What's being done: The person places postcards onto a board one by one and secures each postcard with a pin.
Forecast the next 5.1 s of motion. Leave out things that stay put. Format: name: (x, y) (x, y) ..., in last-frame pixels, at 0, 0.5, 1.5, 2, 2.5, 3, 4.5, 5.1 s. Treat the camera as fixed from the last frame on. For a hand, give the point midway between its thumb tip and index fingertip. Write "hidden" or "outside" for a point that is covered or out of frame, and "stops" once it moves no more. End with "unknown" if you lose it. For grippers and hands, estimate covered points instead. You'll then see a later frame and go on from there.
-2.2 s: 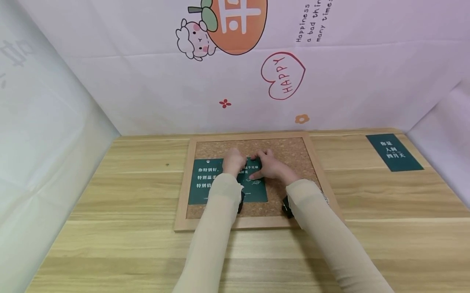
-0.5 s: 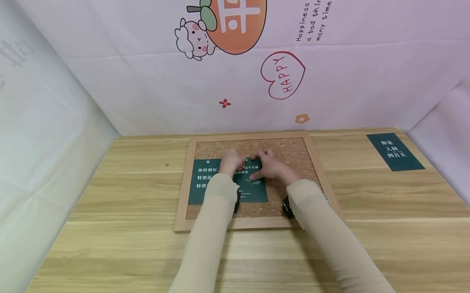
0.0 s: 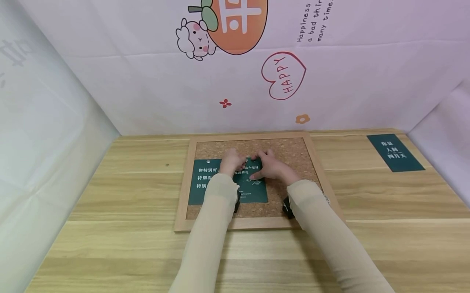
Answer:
left hand: (249, 160) (249, 160) (249, 160) (249, 159) (250, 160) (250, 159) (197, 148) (189, 151)

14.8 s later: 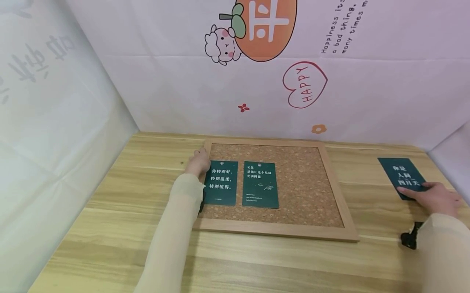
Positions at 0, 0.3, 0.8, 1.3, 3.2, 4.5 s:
dark green postcard reading 你是人间四月天: (403, 178) (405, 178) (409, 179) (412, 178) (383, 160) (356, 154)
right hand: (422, 184) (423, 184) (423, 185) (422, 185) (399, 153) (373, 147)

